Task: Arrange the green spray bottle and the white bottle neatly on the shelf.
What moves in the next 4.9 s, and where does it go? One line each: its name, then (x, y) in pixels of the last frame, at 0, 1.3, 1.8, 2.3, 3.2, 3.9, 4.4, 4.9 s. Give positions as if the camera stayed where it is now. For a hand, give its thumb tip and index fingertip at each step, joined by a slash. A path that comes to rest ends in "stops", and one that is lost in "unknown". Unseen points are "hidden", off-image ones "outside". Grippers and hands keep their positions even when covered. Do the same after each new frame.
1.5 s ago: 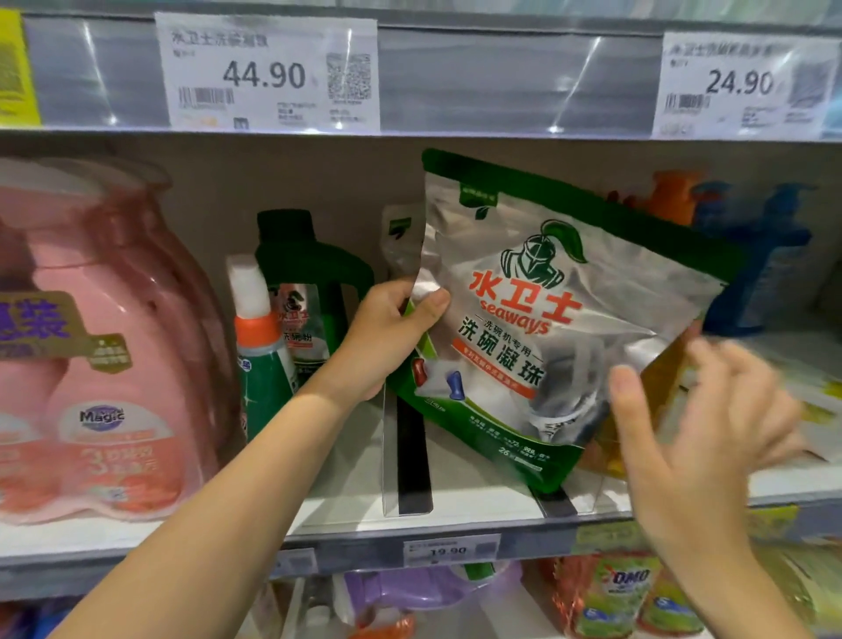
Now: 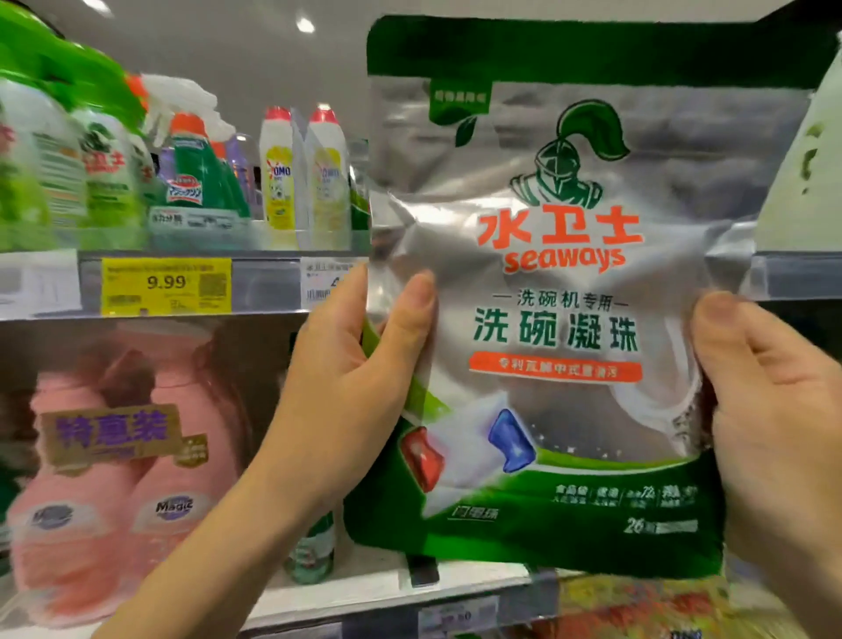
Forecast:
silver and green dishwasher pod pouch: (559, 296) (419, 84) (420, 92) (421, 111) (418, 155) (412, 166) (408, 173) (408, 173)
left hand: (435, 291)/(456, 292) (331, 65)/(287, 89) (422, 204)/(395, 121) (414, 211)/(417, 177) (388, 249)/(385, 249) unknown
right hand: (708, 298)/(648, 338) (466, 91)/(527, 100) (442, 171)/(516, 108) (465, 175)/(525, 143) (411, 253)/(419, 246) unknown

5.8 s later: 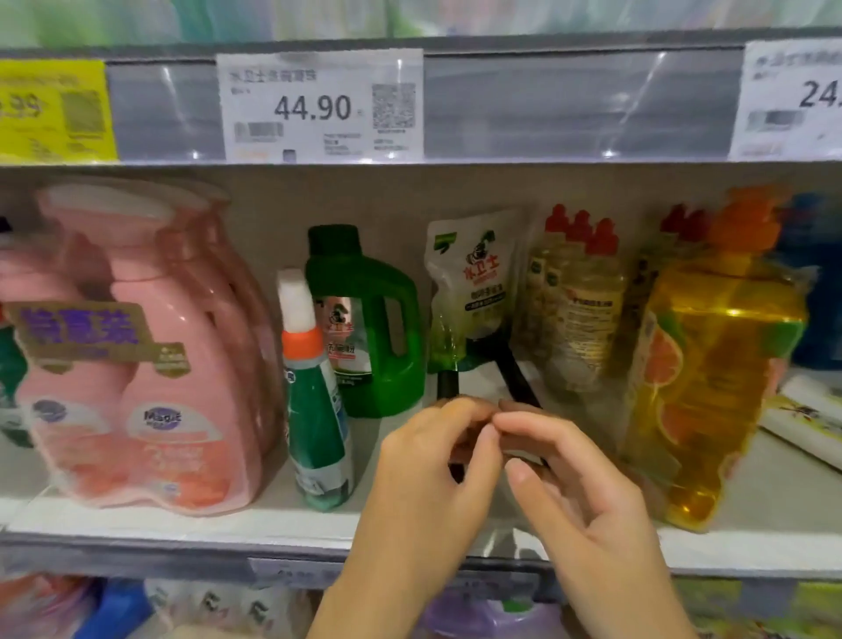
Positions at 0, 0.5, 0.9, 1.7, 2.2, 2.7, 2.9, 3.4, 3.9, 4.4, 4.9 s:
green spray bottle: (316, 415) (316, 415) (321, 410) (302, 466) (103, 523) outside outside outside outside outside outside
left hand: (497, 424)/(518, 414) (264, 422)/(269, 383) (242, 445)/(258, 397) (213, 444)/(271, 444) outside/(37, 494) unknown
right hand: (498, 468)/(480, 440) (304, 434)/(338, 362) (274, 444)/(310, 396) (222, 495)/(250, 430) outside unknown

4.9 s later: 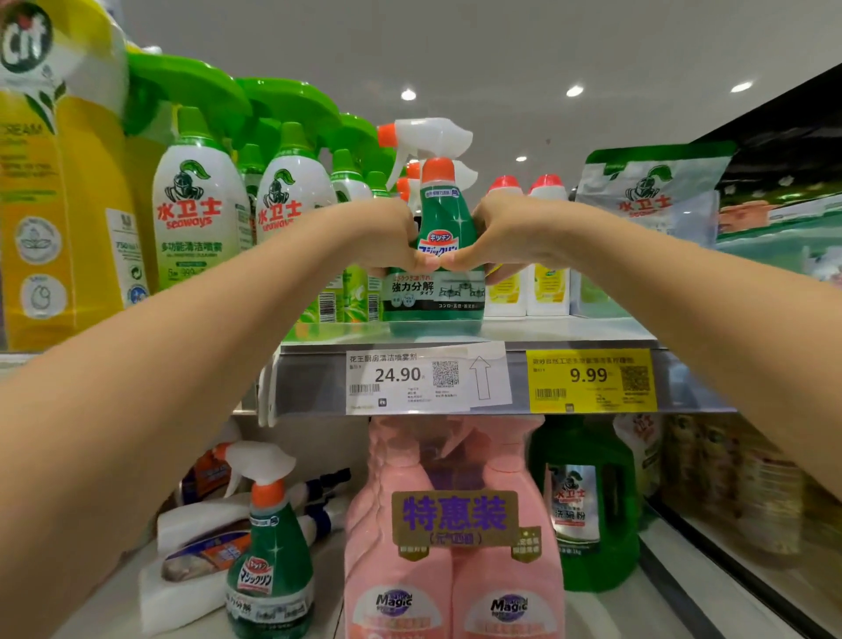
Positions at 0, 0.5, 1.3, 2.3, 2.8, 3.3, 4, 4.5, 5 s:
green spray bottle: (438, 248) (442, 257) (443, 254) (434, 267) stops
green spray bottle: (268, 567) (268, 567) (268, 567) (268, 567) (275, 557) (264, 584) (210, 638) outside (517, 488)
left hand: (440, 261)/(413, 262) (441, 262)/(422, 252) (453, 235)/(443, 252) (251, 578)/(253, 562) (295, 596)/(260, 534) (236, 621)/(241, 564) outside/(210, 621) outside (457, 520)/(483, 443)
right hand: (431, 264)/(445, 243) (438, 270)/(446, 249) (438, 257)/(454, 254) (285, 633)/(281, 565) (275, 633)/(307, 542) (251, 621)/(290, 565) outside outside (574, 565)/(517, 478)

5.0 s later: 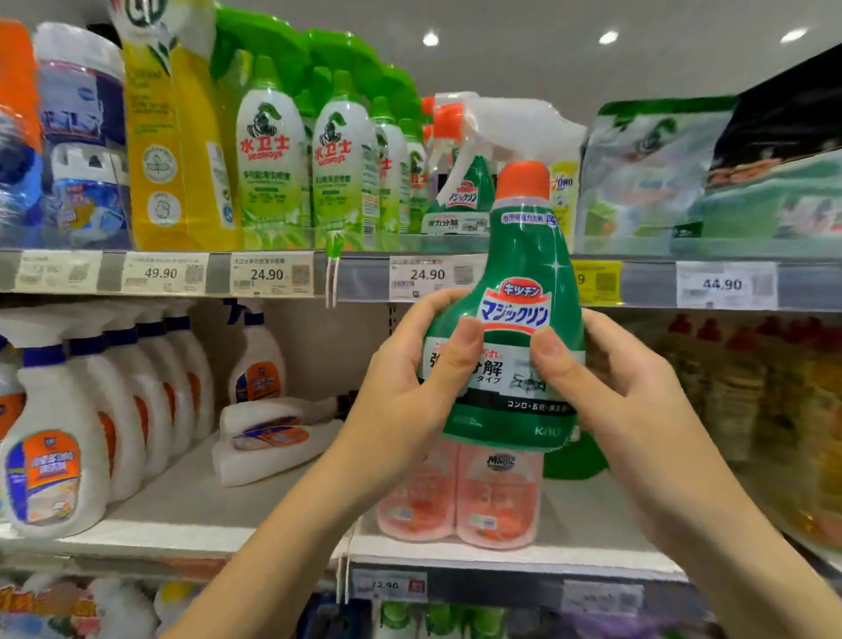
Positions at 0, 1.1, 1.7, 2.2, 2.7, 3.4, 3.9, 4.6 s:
green spray bottle: (513, 314) (474, 175) (466, 184) (465, 185) (465, 187) (460, 212) hidden hidden
white spray bottle with orange label: (270, 415) (270, 415) (270, 415) (270, 415) (270, 415) (270, 415) (289, 405) (279, 411)
left hand: (475, 326)/(493, 297) (469, 184)/(458, 176) (464, 195)/(441, 193) (459, 198)/(436, 197) (456, 182)/(436, 188) (372, 435)/(384, 427) (299, 417)/(310, 399) (279, 423)/(268, 404)
right hand: (541, 339)/(513, 312) (479, 186)/(476, 191) (467, 198)/(478, 199) (464, 202)/(475, 203) (474, 171)/(496, 177) (403, 469)/(386, 455) (367, 456)/(361, 438) (349, 468)/(346, 449)

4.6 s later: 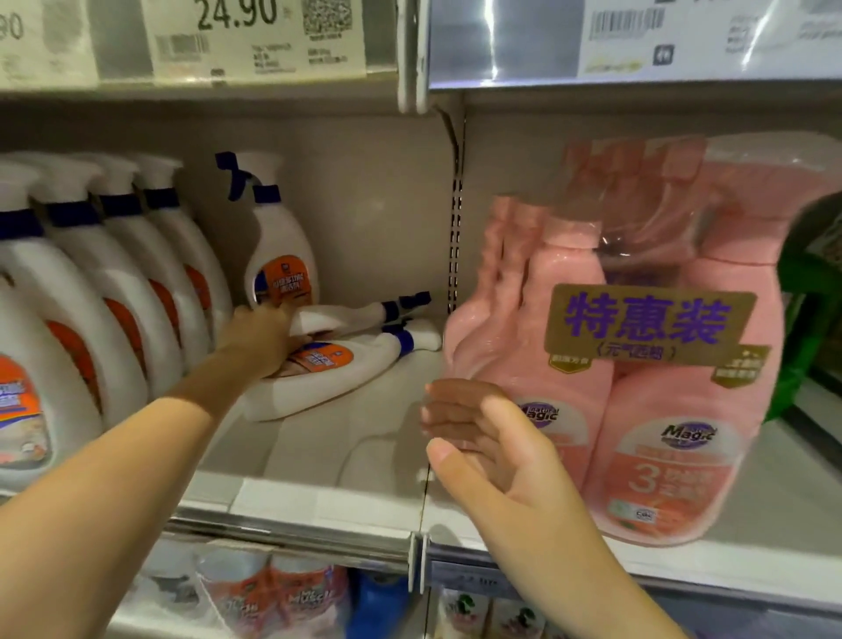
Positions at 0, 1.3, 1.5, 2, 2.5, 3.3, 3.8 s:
white spray bottle with orange label: (309, 320) (332, 383) (341, 390) (240, 408) (177, 373) (182, 354) (236, 307)
white spray bottle with orange label: (322, 369) (322, 369) (322, 369) (322, 369) (322, 369) (355, 392) (361, 407)
left hand: (310, 340)/(294, 314) (282, 408)/(310, 404) (296, 411)/(320, 403) (209, 430)/(230, 396) (256, 443)/(122, 366) (245, 417)/(158, 340) (287, 357)/(200, 291)
right hand: (423, 441)/(420, 415) (358, 385)/(368, 342) (373, 391)/(386, 346) (275, 417)/(286, 371) (204, 392)/(220, 370) (309, 433)/(326, 375) (318, 469)/(325, 412)

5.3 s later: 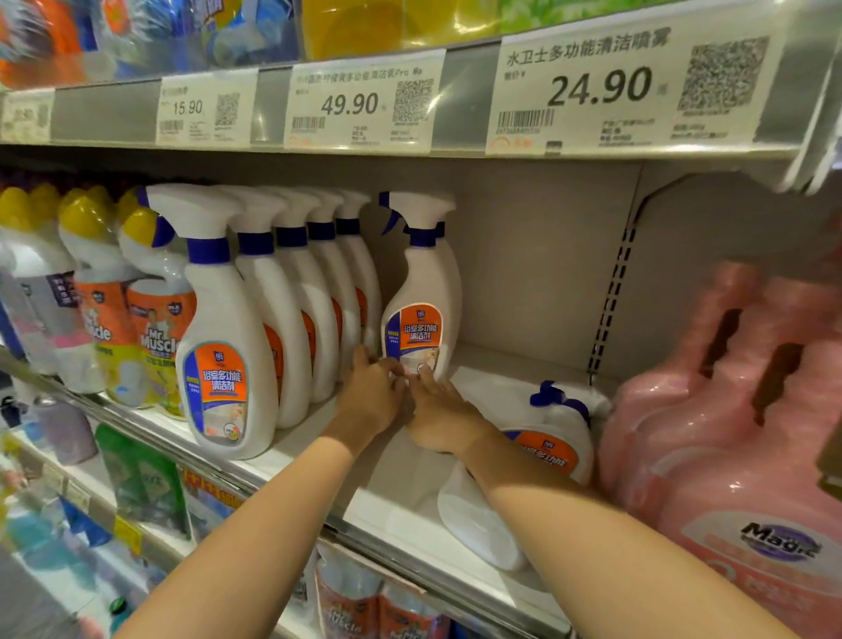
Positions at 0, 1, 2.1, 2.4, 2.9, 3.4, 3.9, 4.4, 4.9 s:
white spray bottle with orange label: (420, 316) (445, 298) stops
white spray bottle with orange label: (526, 468) (511, 464) (499, 395) (499, 404) (494, 403) (410, 399) (386, 389) (395, 354) (403, 334)
left hand: (407, 379)/(399, 367) (500, 427)/(475, 458) (491, 431)/(470, 374) (471, 412)/(467, 380) (465, 453)/(461, 406) (379, 445)/(384, 411) (374, 464)/(344, 406) (377, 403)/(340, 346) (400, 384)/(366, 328)
right hand: (412, 414)/(407, 370) (506, 444)/(531, 410) (501, 423)/(554, 355) (501, 439)/(544, 373) (509, 460)/(523, 409) (430, 456)/(445, 405) (391, 456)/(419, 396) (390, 403)/(425, 360) (398, 383)/(430, 350)

